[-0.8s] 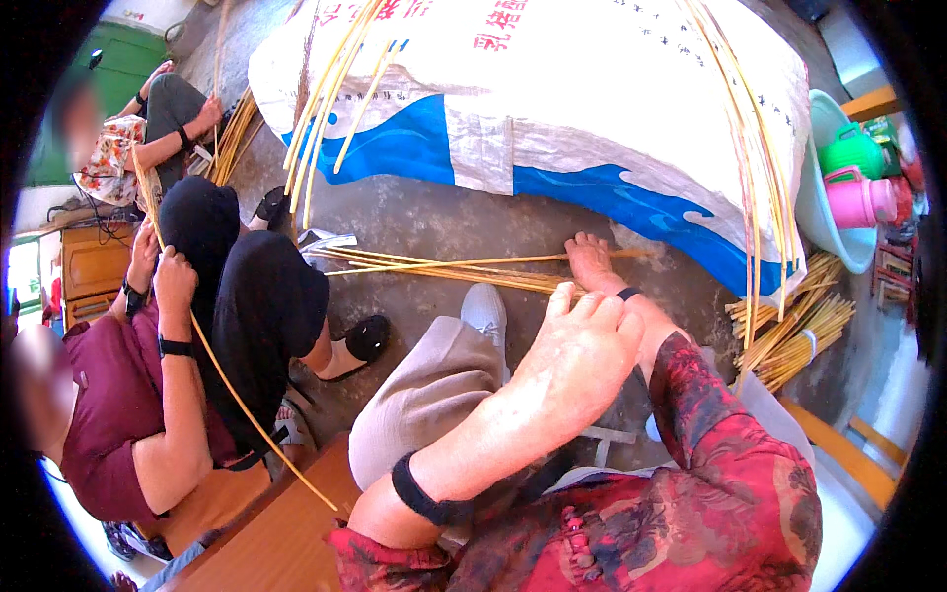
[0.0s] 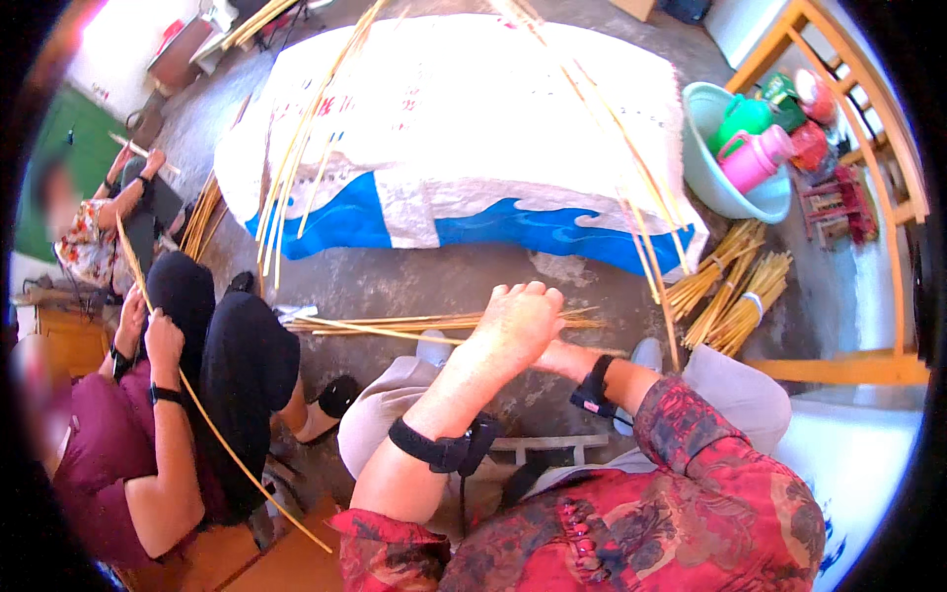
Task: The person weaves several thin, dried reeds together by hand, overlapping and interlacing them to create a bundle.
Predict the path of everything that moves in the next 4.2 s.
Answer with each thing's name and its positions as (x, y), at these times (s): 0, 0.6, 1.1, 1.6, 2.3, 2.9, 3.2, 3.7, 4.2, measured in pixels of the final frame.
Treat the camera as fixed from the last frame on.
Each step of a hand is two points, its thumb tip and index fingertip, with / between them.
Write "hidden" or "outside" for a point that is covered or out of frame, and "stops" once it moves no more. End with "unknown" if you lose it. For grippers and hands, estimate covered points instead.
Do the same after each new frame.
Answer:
long dried reed with tasseled tip: (451, 342) (582, 363) (662, 298) (620, 136) (577, 235) (573, 210) (566, 199) (565, 203) (569, 223)
left hand: (554, 322)/(551, 309) (591, 319)/(584, 302) (628, 288)/(635, 271) (606, 218)/(616, 208) (558, 186)/(565, 191) (574, 188)/(572, 196) (561, 189)/(575, 193) (563, 198)/(575, 203) (551, 195)/(570, 202)
right hand: (518, 354)/(517, 350) (663, 377)/(663, 371) (806, 366)/(805, 350) (667, 278)/(642, 278) (611, 244)/(593, 263) (603, 279)/(591, 283) (603, 272)/(587, 276) (600, 285)/(589, 287) (609, 278)/(596, 283)

